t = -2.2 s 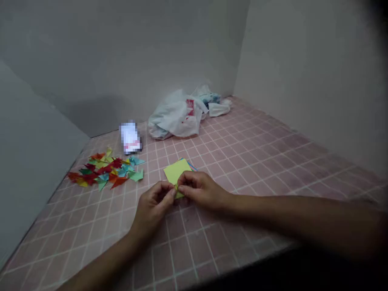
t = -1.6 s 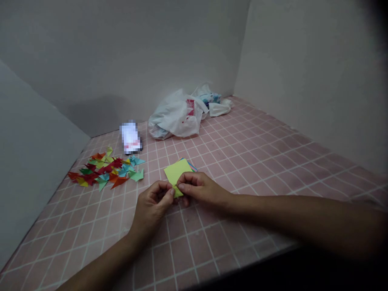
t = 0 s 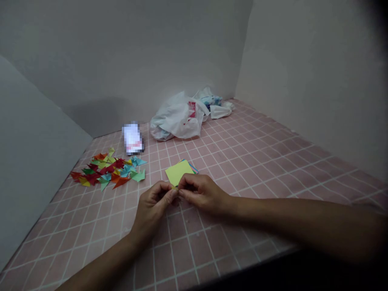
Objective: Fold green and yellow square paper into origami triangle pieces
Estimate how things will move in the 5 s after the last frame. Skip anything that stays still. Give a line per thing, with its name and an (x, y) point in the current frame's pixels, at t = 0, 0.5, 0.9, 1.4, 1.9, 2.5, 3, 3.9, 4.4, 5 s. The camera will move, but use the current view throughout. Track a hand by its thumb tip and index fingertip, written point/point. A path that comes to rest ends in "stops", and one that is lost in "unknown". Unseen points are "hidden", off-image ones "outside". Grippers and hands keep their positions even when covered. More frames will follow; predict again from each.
left hand: (176, 190)/(175, 195) (175, 188)/(176, 199) (179, 196)/(179, 206) (178, 195)/(180, 207) (172, 187)/(174, 189) (171, 187)/(171, 185) (173, 190)/(170, 186) (174, 187)/(174, 186) stops
right hand: (179, 193)/(181, 196) (179, 191)/(184, 196) (176, 193)/(184, 197) (179, 186)/(187, 198) (178, 190)/(179, 188) (179, 185)/(178, 188) (179, 181)/(181, 186) (179, 187)/(179, 186) (179, 186)/(179, 191) (181, 186)/(182, 190)

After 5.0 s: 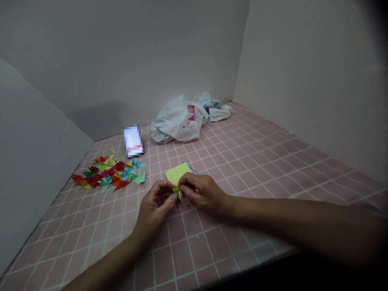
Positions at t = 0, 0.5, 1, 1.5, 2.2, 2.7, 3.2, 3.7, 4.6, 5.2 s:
right hand: (180, 188)/(181, 193) (177, 193)/(179, 195) (183, 186)/(181, 187) (183, 185)/(181, 187) (181, 188)/(182, 185) (179, 193)/(181, 190) (178, 192)/(181, 192) (178, 192)/(180, 192) (178, 193)/(181, 195) (177, 194)/(180, 197)

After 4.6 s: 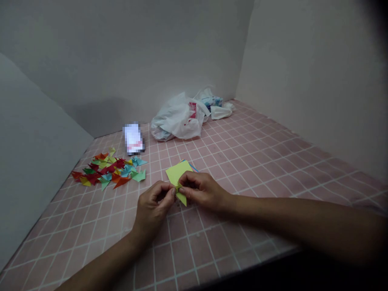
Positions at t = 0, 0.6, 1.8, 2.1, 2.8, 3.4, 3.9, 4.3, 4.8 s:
left hand: (175, 189)/(176, 195) (173, 190)/(175, 195) (171, 190)/(175, 196) (172, 190)/(176, 196) (173, 191)/(176, 196) (174, 192)/(177, 196) (177, 193)/(181, 197) (181, 195)/(183, 196) (178, 193)/(179, 197)
right hand: (179, 190)/(182, 193) (179, 191)/(181, 195) (181, 189)/(180, 185) (182, 191)/(180, 189) (182, 191)/(182, 193) (181, 193)/(183, 196) (180, 195)/(184, 197) (184, 193)/(184, 194) (183, 190)/(181, 192)

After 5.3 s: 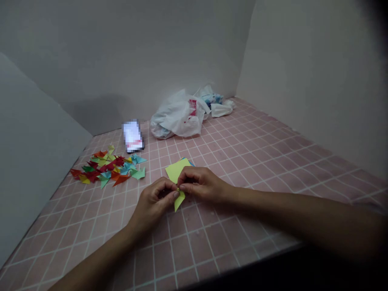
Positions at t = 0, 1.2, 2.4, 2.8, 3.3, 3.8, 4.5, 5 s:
small folded yellow origami piece: (179, 199) (179, 198) (180, 198) (179, 198) (175, 184) (175, 179) (179, 182) (180, 183)
left hand: (179, 192)/(178, 196) (178, 191)/(180, 194) (177, 193)/(179, 195) (176, 190)/(177, 192) (170, 186)/(170, 185) (170, 186)/(165, 184) (173, 187)/(171, 183) (173, 188)/(176, 189)
right hand: (180, 188)/(181, 190) (180, 188)/(185, 191) (182, 188)/(185, 194) (179, 187)/(182, 191) (174, 192)/(178, 185) (179, 185)/(179, 182) (176, 183)/(181, 186) (177, 183)/(182, 187)

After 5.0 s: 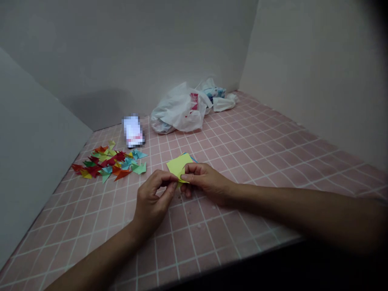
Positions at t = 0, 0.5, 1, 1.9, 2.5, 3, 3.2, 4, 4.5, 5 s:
small folded yellow origami piece: (181, 178) (183, 176) (183, 178) (182, 178) (181, 178) (151, 163) (135, 156) (87, 196) (88, 194) (88, 188)
left hand: (174, 183)/(178, 184) (177, 183)/(183, 181) (180, 185)/(183, 186) (178, 186)/(180, 187) (177, 183)/(178, 189) (148, 161)/(148, 161) (132, 154)/(133, 156) (84, 196)/(86, 194) (93, 197)/(92, 195) (96, 183)/(93, 188)
right hand: (178, 178)/(183, 182) (181, 174)/(187, 179) (182, 175)/(187, 181) (181, 177)/(187, 181) (178, 178)/(187, 179) (181, 169)/(182, 167) (182, 169)/(182, 168) (180, 173)/(181, 170) (180, 171)/(182, 169) (180, 169)/(183, 166)

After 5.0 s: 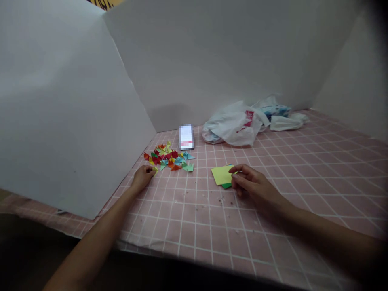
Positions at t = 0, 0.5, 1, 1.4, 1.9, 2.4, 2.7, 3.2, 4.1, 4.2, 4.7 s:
small folded yellow origami piece: (154, 170) (155, 170) (155, 170) (154, 169) (173, 169) (229, 183) stops
left hand: (157, 168)/(155, 170) (153, 168)/(151, 164) (153, 154)/(151, 153) (154, 169)/(151, 171) (172, 171)/(169, 171) (227, 183)/(230, 181) (228, 184)/(227, 184) (228, 185)/(232, 184) (231, 185)/(232, 189) stops
right hand: (229, 174)/(230, 173) (238, 167)/(238, 167) (232, 177)/(228, 172) (233, 172)/(229, 169) (229, 178)/(228, 179) (231, 183)/(229, 188) (232, 179)/(236, 184) stops

